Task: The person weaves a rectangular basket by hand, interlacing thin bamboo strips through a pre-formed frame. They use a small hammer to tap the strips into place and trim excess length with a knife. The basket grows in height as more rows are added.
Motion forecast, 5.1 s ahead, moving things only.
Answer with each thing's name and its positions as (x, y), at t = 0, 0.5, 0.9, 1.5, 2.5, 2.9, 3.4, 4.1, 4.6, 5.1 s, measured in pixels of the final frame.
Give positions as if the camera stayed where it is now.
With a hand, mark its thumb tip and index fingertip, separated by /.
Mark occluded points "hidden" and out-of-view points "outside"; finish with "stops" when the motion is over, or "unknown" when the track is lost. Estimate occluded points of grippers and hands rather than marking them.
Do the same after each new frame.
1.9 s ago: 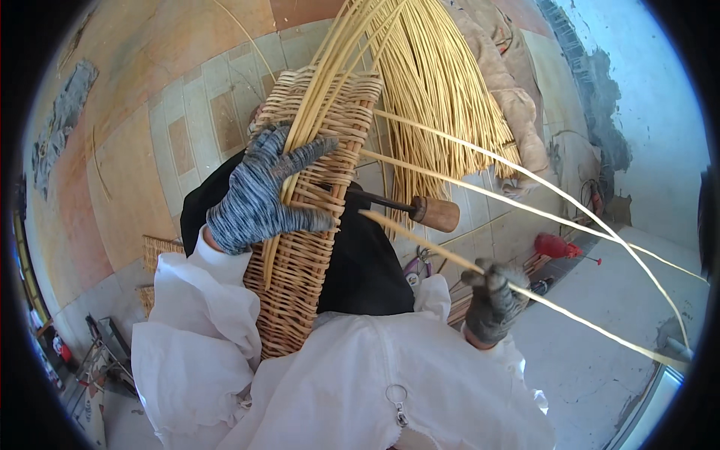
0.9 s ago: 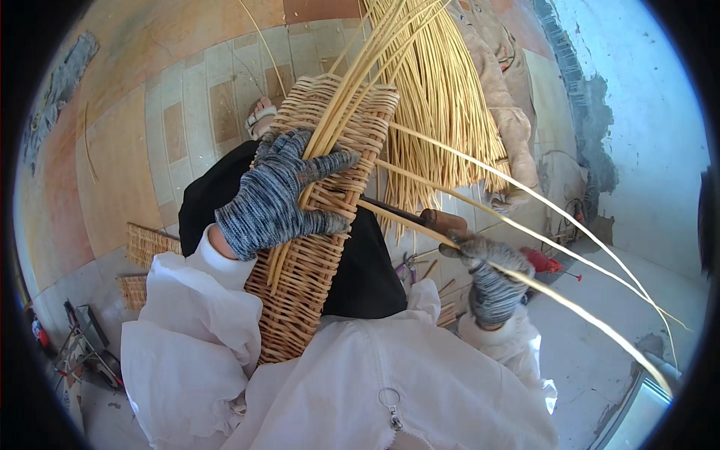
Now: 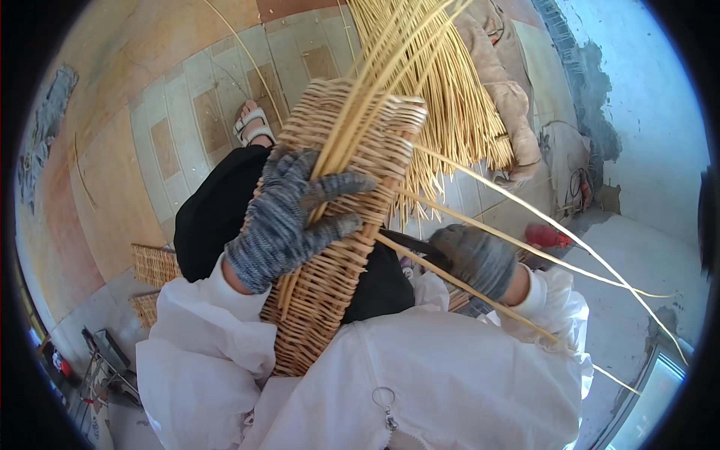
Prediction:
rectangular woven wicker panel: (332, 219) (303, 225) (302, 227) (300, 225) (293, 231) (284, 252) (271, 254) (292, 233) (299, 232) (299, 212)
pointed knife with wooden handle: (433, 250) (410, 306) (395, 293) (402, 281) (388, 261) (384, 218) (414, 261) (406, 239) (410, 238) (412, 247)
small bunch of bamboo strips: (347, 129) (303, 145) (307, 158) (309, 153) (317, 141) (287, 147) (346, 143) (298, 143) (299, 145) (305, 138)
long thin bamboo strip: (506, 312) (524, 276) (505, 269) (506, 263) (520, 242) (557, 223) (592, 289) (542, 245) (535, 236) (511, 225)
long thin bamboo strip: hidden hidden hidden hidden hidden hidden hidden (510, 300) (524, 291) (512, 290)
left hand: (354, 225)/(360, 183) (313, 263)/(320, 179) (313, 295)/(320, 197) (315, 292)/(319, 197) (319, 288)/(324, 193) (295, 222)/(294, 159) (329, 254)/(304, 170) (319, 273)/(313, 178) (324, 274)/(316, 180) (333, 282)/(325, 185)
right hand: (425, 270)/(432, 253) (426, 339)/(408, 295) (403, 322)/(403, 284) (419, 306)/(405, 269) (397, 273)/(372, 237) (408, 224)/(360, 208) (338, 177)/(341, 175) (486, 294)/(468, 278) (553, 295)/(538, 252) (564, 298)/(531, 303)

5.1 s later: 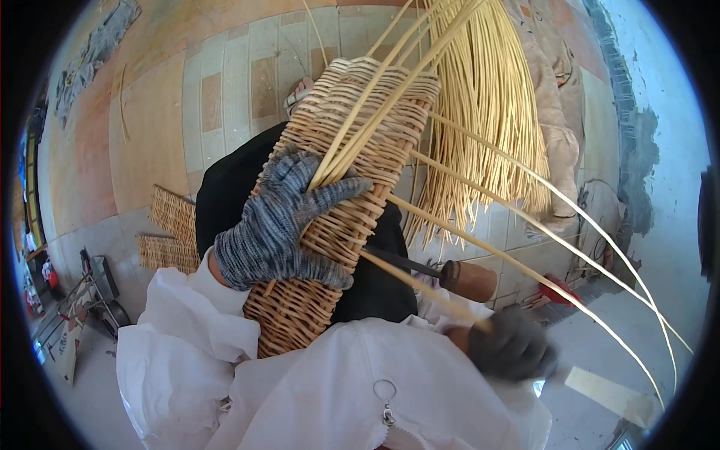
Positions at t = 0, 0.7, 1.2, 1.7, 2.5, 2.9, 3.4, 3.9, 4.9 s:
rectangular woven wicker panel: (332, 202) (324, 209) (329, 204) (330, 195) (319, 208) (304, 179) (322, 197) (320, 187) (319, 181)
pointed knife with wooden handle: (436, 272) (438, 265) (428, 286) (434, 271) (435, 287) (474, 300) (411, 309) (410, 300) (408, 270)
small bunch of bamboo strips: (360, 129) (357, 127) (355, 133) (362, 132) (352, 115) (330, 84) (344, 150) (336, 146) (350, 143)
long thin bamboo strip: (540, 279) (552, 288) (538, 299) (532, 277) (585, 317) (591, 251) (557, 245) (556, 232) (543, 201)
long thin bamboo strip: (518, 343) (540, 326) (516, 365) (524, 336) (567, 327) (571, 282) (537, 277) (536, 265) (534, 244)
left hand: (345, 284)/(367, 183) (348, 273)/(364, 177) (340, 287)/(363, 186) (348, 282)/(366, 185) (357, 244)/(354, 164) (341, 199)/(337, 130) (322, 296)/(346, 196) (319, 290)/(342, 193) (333, 297)/(356, 201)
right hand: (564, 365)/(531, 362) (561, 391)/(524, 382) (570, 357)/(537, 354) (572, 347)/(529, 349) (444, 313)/(464, 278) (470, 323)/(477, 311) (415, 340)/(418, 296) (419, 331)/(413, 287) (421, 287)/(399, 253)

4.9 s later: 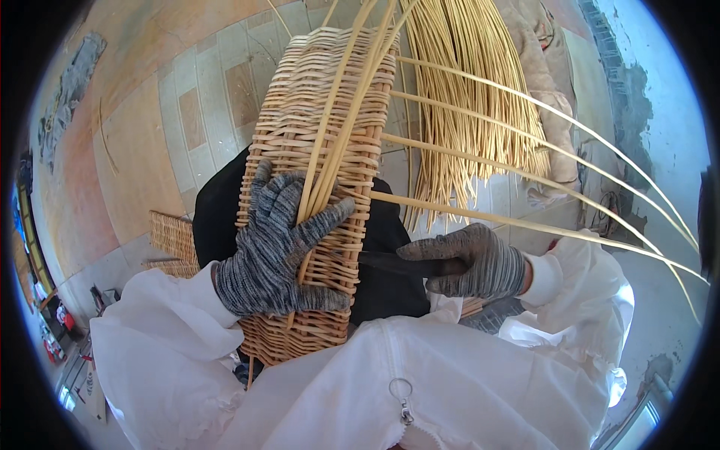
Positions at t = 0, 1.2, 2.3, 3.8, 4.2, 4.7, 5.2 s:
rectangular woven wicker panel: (309, 191) (300, 264) (313, 220) (316, 224) (313, 200) (302, 191) (307, 198)
pointed knife with wooden handle: (414, 267) (433, 268) (437, 247) (446, 263) (438, 275) (501, 186) (423, 296)
small bunch of bamboo strips: (335, 146) (365, 185) (358, 129) (358, 119) (368, 113) (350, 96) (337, 136)
long thin bamboo strip: (546, 182) (623, 266) (567, 233) (609, 267) (602, 268) (614, 204) (559, 197)
long thin bamboo strip: (540, 227) (623, 273) hidden (602, 265) hidden hidden hidden
long thin bamboo strip: hidden hidden (536, 296) (547, 431) (562, 330) (588, 260) (543, 265)
left hand: (344, 305)/(351, 206) (341, 267)/(335, 203) (338, 276)/(338, 186) (356, 280)/(346, 173) (362, 265)/(357, 169) (356, 258)/(347, 139) (332, 302)/(331, 199)
right hand: (430, 282)/(403, 251) (355, 217)/(366, 214) (512, 284)/(483, 264) outside/(507, 440) (434, 305)/(431, 296) (506, 221)/(497, 193) (434, 323)/(425, 283)

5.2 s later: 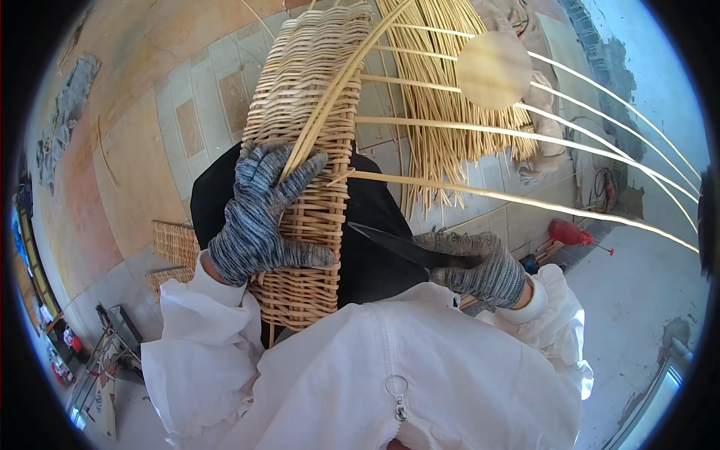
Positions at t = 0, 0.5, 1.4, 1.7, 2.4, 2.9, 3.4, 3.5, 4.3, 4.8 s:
rectangular woven wicker panel: (302, 163) (300, 173) (302, 182) (301, 182) (299, 182) (300, 183) (301, 183) (301, 182) (302, 182) (302, 168)
small bunch of bamboo strips: (324, 107) (322, 119) (319, 126) (318, 127) (314, 130) (314, 131) (314, 133) (314, 132) (314, 131) (330, 121)
long thin bamboo strip: (529, 135) (534, 140) (547, 146) (542, 145) (529, 142) (527, 141) (525, 140) (526, 141) (520, 137) (506, 132)
long thin bamboo strip: (529, 201) (536, 203) (546, 207) (543, 207) (536, 207) (534, 206) (532, 204) (532, 205) (528, 201) (521, 197)
right hand: (433, 280)/(420, 241) (432, 277)/(422, 238) (427, 279)/(418, 242) (429, 281)/(419, 244) (444, 282)/(429, 245) (438, 280)/(424, 242) (439, 279)/(424, 240) (434, 275)/(420, 236) (447, 279)/(429, 243) (447, 257)/(420, 232)

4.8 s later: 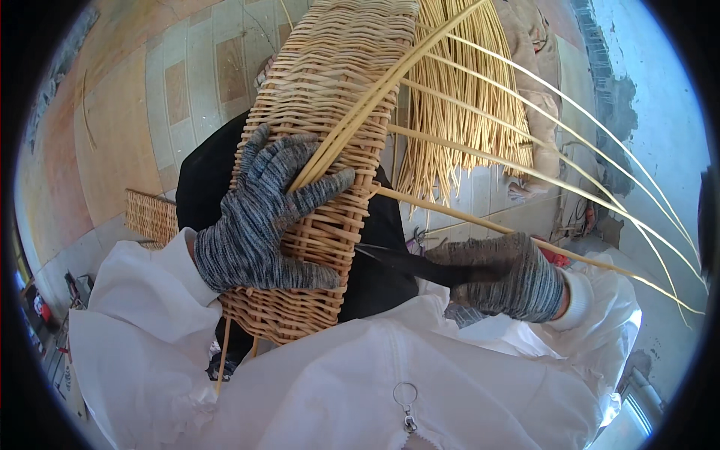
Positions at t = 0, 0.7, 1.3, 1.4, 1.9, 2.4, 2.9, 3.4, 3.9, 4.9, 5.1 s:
rectangular woven wicker panel: (313, 169) (313, 157) (307, 182) (312, 186) (288, 287) (292, 176) (310, 187) (305, 186) (318, 175) (310, 209) (306, 213)
pointed knife with wooden handle: (433, 269) (427, 256) (403, 265) (404, 247) (437, 312) (423, 245) (437, 239) (433, 236) (444, 274) (449, 265) (449, 261)
small bunch of bamboo strips: (354, 118) (362, 115) (358, 116) (367, 108) (378, 216) (361, 113) (358, 118) (354, 114) (364, 121) (380, 114) (369, 116)
long thin bamboo strip: (546, 178) (547, 173) (564, 209) (577, 207) (650, 302) (550, 267) (572, 234) (562, 231) (542, 185) (591, 189) (582, 190)
long thin bamboo strip: hidden hidden hidden hidden hidden (550, 267) (549, 262) (548, 257) (546, 250) (583, 257) (575, 249)
long thin bamboo strip: (546, 245) (552, 223) (558, 258) (566, 254) (633, 321) (550, 267) (572, 234) (562, 231) (546, 250) (583, 257) (575, 249)
long thin bamboo strip: hidden hidden hidden hidden hidden (527, 314) (531, 304) (542, 287) (519, 306) (555, 290) (551, 272)
left hand: (332, 284)/(353, 178) (335, 283)/(352, 178) (323, 280)/(342, 180) (326, 259)/(349, 169) (336, 334)/(316, 201) (342, 263)/(350, 159) (337, 267)/(346, 164) (338, 263)/(346, 161) (340, 291)/(356, 178) (320, 250)/(345, 182) (325, 248)/(344, 178)
right hand: (457, 287)/(434, 257) (445, 267)/(419, 242) (426, 292)/(377, 253) (427, 278)/(391, 229) (411, 225)/(394, 162) (506, 305)/(490, 290) (515, 296)/(491, 269) (511, 277)/(493, 257) (585, 320)/(562, 317) (610, 307)/(562, 325) (599, 287)/(556, 300)

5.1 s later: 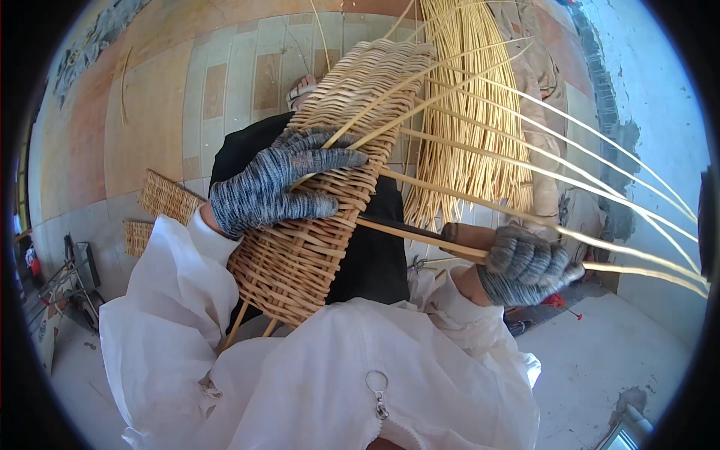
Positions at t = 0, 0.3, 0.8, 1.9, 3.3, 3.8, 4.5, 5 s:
rectangular woven wicker panel: (326, 180) (323, 173) (327, 158) (344, 124) (347, 131) (347, 132) (345, 128) (340, 126)
pointed knife with wooden handle: (439, 236) (429, 229) (419, 231) (437, 242) (455, 248) (419, 268) (425, 258) (423, 249)
small bunch of bamboo strips: (385, 112) (381, 111) (395, 103) (395, 95) (395, 106) (392, 112) stops
long thin bamboo strip: (551, 174) (562, 198) (570, 202) (570, 149) (567, 163) (561, 155) (560, 145) (551, 141)
long thin bamboo strip: (551, 226) (558, 243) (562, 251) (560, 188) (557, 200) (551, 190) (553, 181) (547, 181)
long thin bamboo strip: (551, 226) (558, 243) (562, 251) (560, 188) (557, 200) (551, 190) (553, 181) (547, 181)
long thin bamboo strip: (534, 262) (543, 269) (537, 322) (547, 222) (543, 228) (541, 224) (542, 215) (535, 210)
left hand: (336, 210)/(360, 159) (354, 246)/(362, 144) (362, 231)/(370, 141) (328, 259)/(346, 150) (331, 253)/(356, 156) stops
right hand: (583, 278)/(540, 286) (566, 269)/(528, 282) (415, 251)/(421, 229) (436, 272)/(437, 243) (459, 267)/(454, 234) (427, 292)/(421, 259) (442, 280)/(429, 249) (436, 267)/(416, 239)

